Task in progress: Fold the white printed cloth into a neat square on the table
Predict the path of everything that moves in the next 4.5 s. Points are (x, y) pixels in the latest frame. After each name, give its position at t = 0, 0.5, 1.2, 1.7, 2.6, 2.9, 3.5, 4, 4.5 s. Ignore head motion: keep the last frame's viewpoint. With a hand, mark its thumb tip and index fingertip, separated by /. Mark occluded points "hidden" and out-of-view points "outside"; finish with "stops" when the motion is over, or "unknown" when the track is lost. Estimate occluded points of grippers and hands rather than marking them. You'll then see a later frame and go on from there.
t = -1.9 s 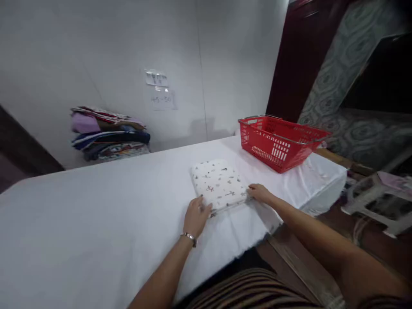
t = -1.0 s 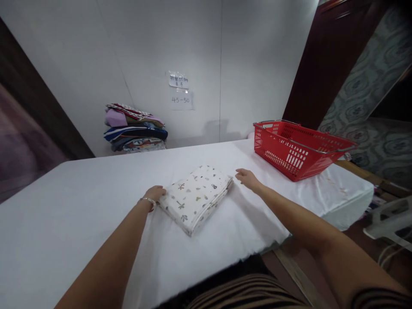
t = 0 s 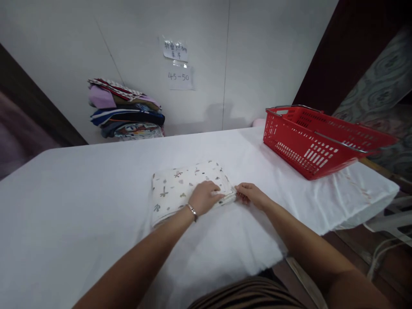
left hand: (221, 192)/(218, 191) (227, 191)/(226, 193) (226, 189)/(225, 190) (231, 195)/(231, 192) (228, 194)/(230, 190) (229, 196)/(231, 193) (229, 198)/(231, 195) (212, 210)/(211, 204) (159, 228)/(158, 219)
right hand: (235, 186)/(238, 193) (235, 190)/(239, 194) (238, 187)/(240, 193) (235, 192)/(238, 195) (234, 195)/(238, 198) (235, 195)/(239, 198) (233, 189)/(234, 192) (233, 192)/(234, 189) (232, 193)/(234, 190)

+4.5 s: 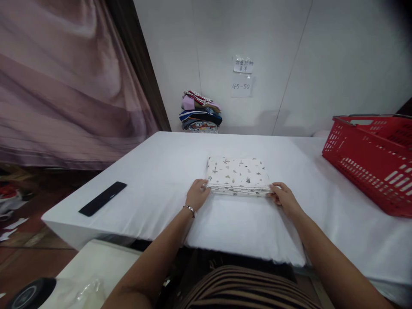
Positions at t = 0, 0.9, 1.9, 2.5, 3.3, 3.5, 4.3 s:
left hand: (208, 189)/(209, 183) (205, 187)/(208, 185) (224, 184)/(223, 177) (223, 184)/(222, 178) (225, 171)/(221, 164) stops
right hand: (270, 185)/(272, 186) (270, 185)/(273, 183) (268, 184)/(269, 183) (246, 178)/(251, 169) (244, 165)/(251, 158) (252, 159)/(255, 156) (259, 158)/(260, 162)

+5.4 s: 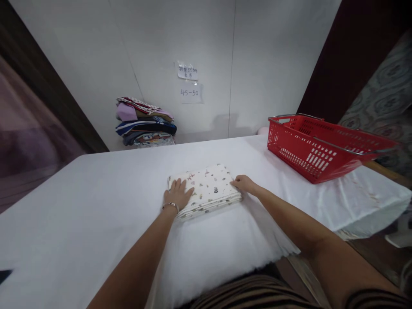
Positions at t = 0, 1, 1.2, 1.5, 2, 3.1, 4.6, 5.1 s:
left hand: (192, 189)/(186, 181) (236, 194)/(232, 192) (234, 193)/(233, 193) (235, 193)/(235, 194) (237, 197)/(238, 195) (238, 193)/(238, 198) (236, 192)/(236, 191) (236, 193)/(237, 191)
right hand: (232, 182)/(236, 185) (242, 194)/(244, 196) (242, 195)/(243, 197) (242, 195)/(243, 197) (244, 196)/(244, 196) (243, 195)/(242, 199) (245, 192)/(244, 194) (241, 195)/(243, 200)

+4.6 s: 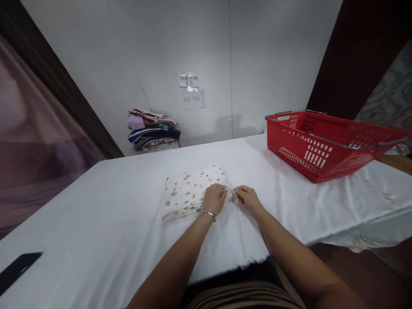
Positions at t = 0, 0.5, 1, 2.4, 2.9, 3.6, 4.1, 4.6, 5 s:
right hand: (235, 192)/(234, 194) (231, 194)/(234, 200) (232, 194)/(234, 198) (231, 195)/(233, 200) (233, 193)/(236, 198) (229, 199)/(232, 203) (233, 194)/(236, 197) (234, 191)/(236, 194) (232, 198)/(237, 201)

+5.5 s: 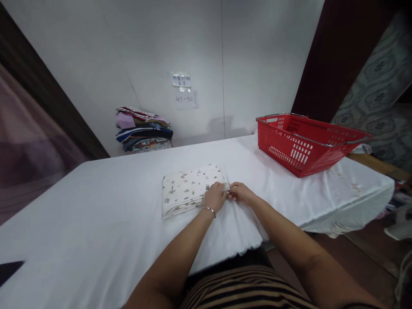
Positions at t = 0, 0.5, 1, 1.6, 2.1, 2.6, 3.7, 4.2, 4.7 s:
left hand: (225, 192)/(226, 187) (226, 195)/(229, 190) (182, 211)/(183, 203) (168, 212)/(169, 208) (161, 218)/(164, 214) (181, 195)/(183, 190) (220, 185)/(217, 178) (218, 183)/(215, 174) unknown

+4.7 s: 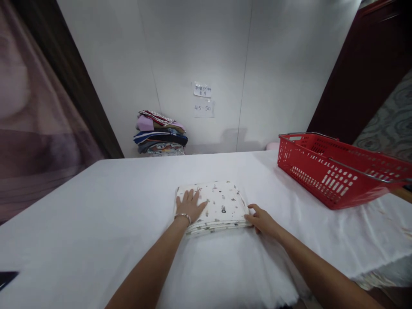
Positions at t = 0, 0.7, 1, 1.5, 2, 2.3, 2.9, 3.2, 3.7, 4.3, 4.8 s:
right hand: (247, 215)/(247, 208) (219, 194)/(226, 183) (219, 195)/(225, 184) (219, 197)/(225, 186) (205, 196)/(208, 185) (206, 197)/(209, 186) (219, 192)/(224, 181) (226, 184)/(228, 178) (230, 180)/(234, 182) (233, 183)/(236, 187) (237, 193)/(241, 197)

